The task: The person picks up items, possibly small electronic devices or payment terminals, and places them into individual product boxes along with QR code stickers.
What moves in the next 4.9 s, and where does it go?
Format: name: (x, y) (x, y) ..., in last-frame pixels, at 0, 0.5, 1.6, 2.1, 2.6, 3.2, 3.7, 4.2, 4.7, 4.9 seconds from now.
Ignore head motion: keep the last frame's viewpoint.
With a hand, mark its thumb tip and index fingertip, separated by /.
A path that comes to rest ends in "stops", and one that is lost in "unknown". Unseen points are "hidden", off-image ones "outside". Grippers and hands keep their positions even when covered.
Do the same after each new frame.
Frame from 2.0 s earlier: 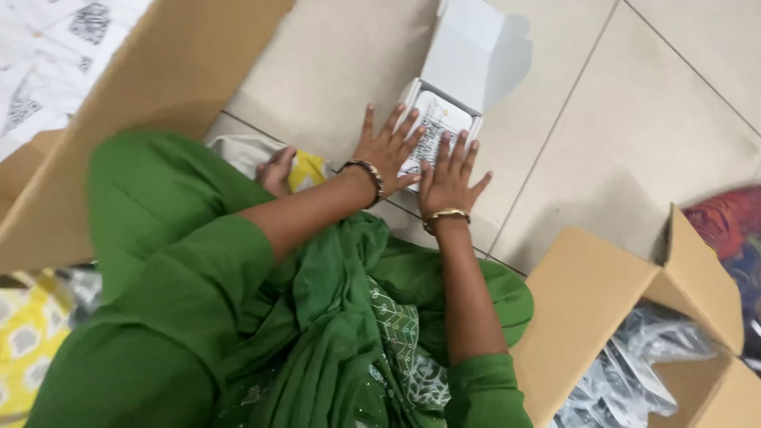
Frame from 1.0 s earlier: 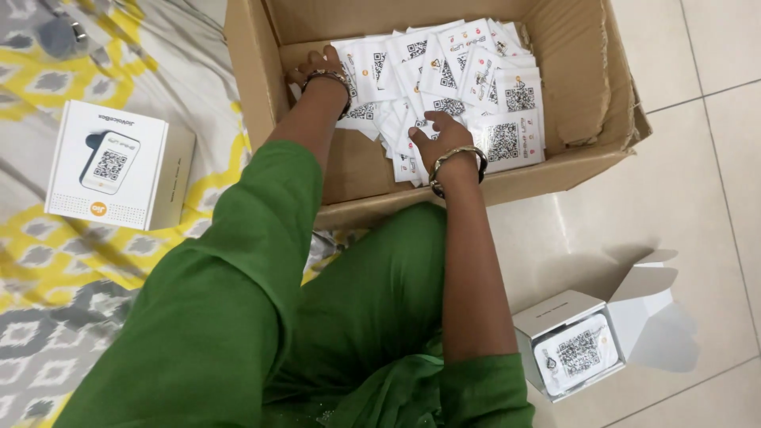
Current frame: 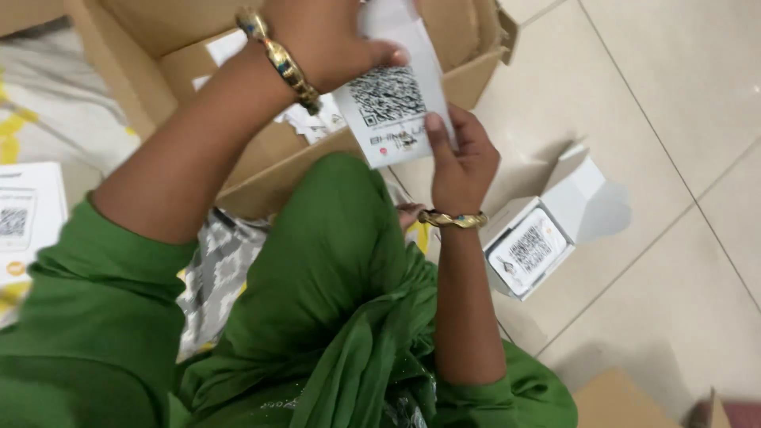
white Jio product box: (529, 247) (529, 247) (547, 216) (543, 215) (550, 222) (521, 220) (516, 211) (511, 209) (533, 206) (531, 207)
QR code sticker: (388, 90) (520, 227) (519, 225) (532, 220) (532, 220) hidden hidden hidden hidden hidden
left hand: (384, 78)/(388, 43) (492, 239)/(503, 204) (492, 255)/(506, 223) (511, 213)/(541, 156) (501, 217)/(548, 170) (459, 208)/(494, 209) (470, 245)/(448, 227) (458, 243)/(441, 219) (492, 230)/(517, 215) (488, 233)/(510, 219)
right hand: (434, 119)/(438, 104) (521, 255)/(545, 248) (644, 218)/(614, 200) (542, 239)/(557, 218) (547, 242)/(592, 207) (555, 290)/(542, 228) (499, 267)/(498, 260) (490, 268)/(502, 250) (506, 243)/(526, 216) (502, 249)/(519, 224)

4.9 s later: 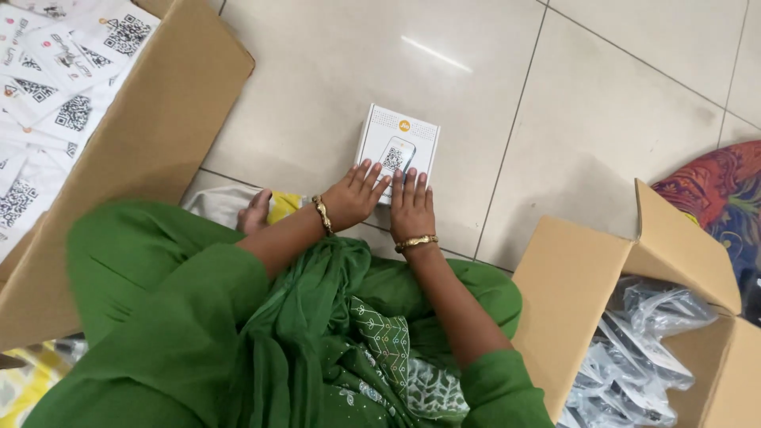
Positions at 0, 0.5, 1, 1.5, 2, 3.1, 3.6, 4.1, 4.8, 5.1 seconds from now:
white Jio product box: (397, 152) (398, 153) (394, 157) (404, 177) (476, 19) hidden hidden hidden hidden hidden
white Jio product box: hidden hidden hidden hidden hidden outside outside outside (386, 168) (392, 178)
left hand: (372, 193)/(385, 171) (371, 198)/(384, 179) (358, 200)/(375, 185) (358, 227)/(378, 216) (425, 72)/(433, 50) outside outside outside (331, 154)/(291, 112) (371, 201)/(338, 166)
right hand: (398, 202)/(402, 172) (399, 199)/(398, 176) (400, 197)/(397, 176) (397, 234)/(387, 218) (478, 131)/(467, 92) (99, 207)/(90, 179) (42, 345)/(31, 291) (35, 320)/(33, 248) (420, 195)/(400, 184) (412, 207)/(393, 210)

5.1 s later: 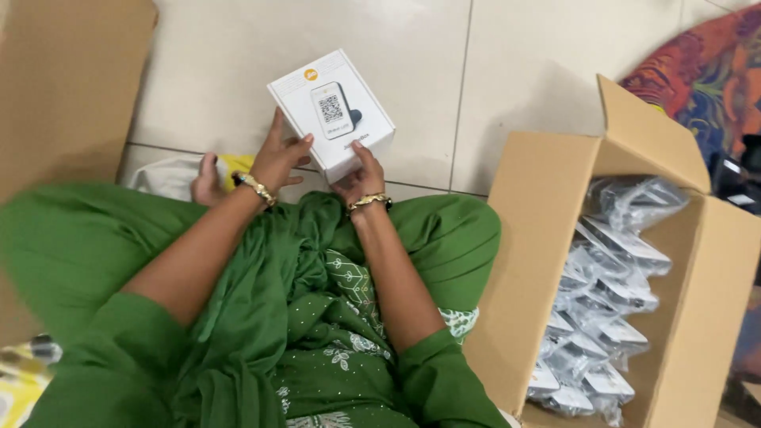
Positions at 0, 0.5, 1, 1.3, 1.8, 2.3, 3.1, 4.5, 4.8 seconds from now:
white Jio product box: (332, 113) (341, 115) (353, 113) (339, 107) (350, 114) (348, 118) (378, 109) stops
plastic-wrapped QR payment device: hidden hidden hidden hidden hidden hidden hidden (464, 243) (395, 135)
left hand: (311, 141)/(273, 109) (312, 127)/(292, 92) (313, 127)/(310, 95) (307, 134)/(308, 100) (307, 139)/(309, 98) (312, 150)/(313, 107) (266, 160)/(261, 125) (509, 202)/(484, 209) (390, 86)/(371, 100)
right hand: (360, 143)/(347, 153) (349, 158)/(355, 175) (372, 148)/(372, 145) (403, 20)/(418, 1) (385, 38)/(387, 15) (341, 164)/(340, 142) (341, 181)/(336, 156) (516, 216)/(513, 200) (422, 129)/(416, 134)

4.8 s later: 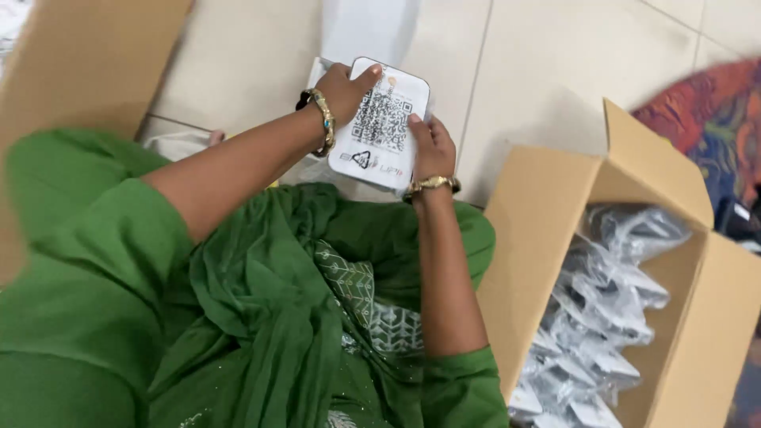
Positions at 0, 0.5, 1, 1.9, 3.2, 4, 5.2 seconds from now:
white Jio product box: (357, 95) (357, 95) (357, 95) (357, 95) (357, 95) (357, 95) (368, 53)
plastic-wrapped QR payment device: (380, 122) (364, 101) (371, 75) (346, 110) (346, 110) hidden hidden
QR code sticker: hidden hidden hidden hidden outside (326, 74) (306, 40)
left hand: (379, 67)/(359, 81) (354, 130)/(350, 72) (363, 138)/(364, 87) outside outside (344, 120)/(347, 65) (336, 106)/(328, 91)
right hand: (410, 118)/(404, 122) (390, 97)/(413, 83) (373, 102)/(393, 67) outside outside (394, 117)/(396, 120) (433, 0)/outside

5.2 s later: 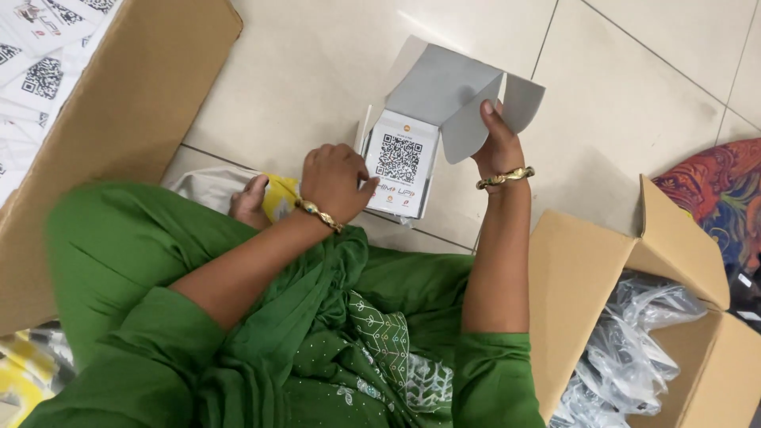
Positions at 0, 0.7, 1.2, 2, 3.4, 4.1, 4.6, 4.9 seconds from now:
white Jio product box: (416, 143) (397, 144) (399, 163) (395, 163) (384, 149) (391, 156) (390, 150) (387, 150)
left hand: (377, 186)/(369, 170) (360, 166)/(364, 85) (317, 157)/(370, 106) (350, 180)/(367, 103) (348, 190)/(336, 184) (353, 187)/(370, 164) (360, 183)/(366, 161) (354, 182)/(363, 160)
right hand: (487, 105)/(473, 93) (431, 164)/(448, 110) (451, 188)/(449, 136) (438, 195)/(437, 125) (390, 214)/(393, 204) (387, 204)/(410, 164) (396, 186)/(406, 162) (390, 189)/(401, 164)

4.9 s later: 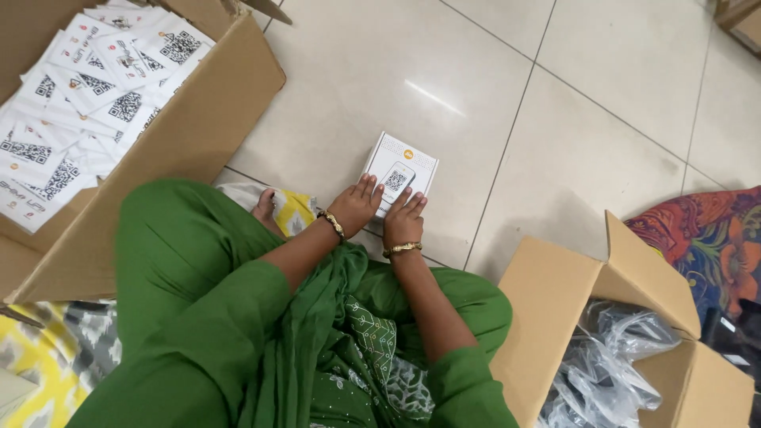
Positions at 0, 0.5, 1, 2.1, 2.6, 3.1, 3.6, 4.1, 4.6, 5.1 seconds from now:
white Jio product box: (398, 176) (399, 182) (433, 111) (515, 15) (547, 70) (548, 77) (553, 66) outside outside hidden
left hand: (370, 203)/(378, 183) (366, 224)/(372, 207) (400, 158)/(426, 149) (371, 220)/(389, 189) (376, 245)/(397, 225) (381, 241)/(400, 225) (383, 228)/(401, 210) (375, 227)/(390, 212) (360, 214)/(369, 188) (116, 275)/(112, 263)
right hand: (401, 212)/(411, 189) (395, 230)/(397, 212) (437, 167)/(433, 148) (472, 119)/(489, 97) (514, 119)/(549, 90) (517, 118)/(559, 94) (523, 111)/(534, 97) (500, 103)/(504, 90) (375, 225)/(384, 197) (256, 215)/(257, 196)

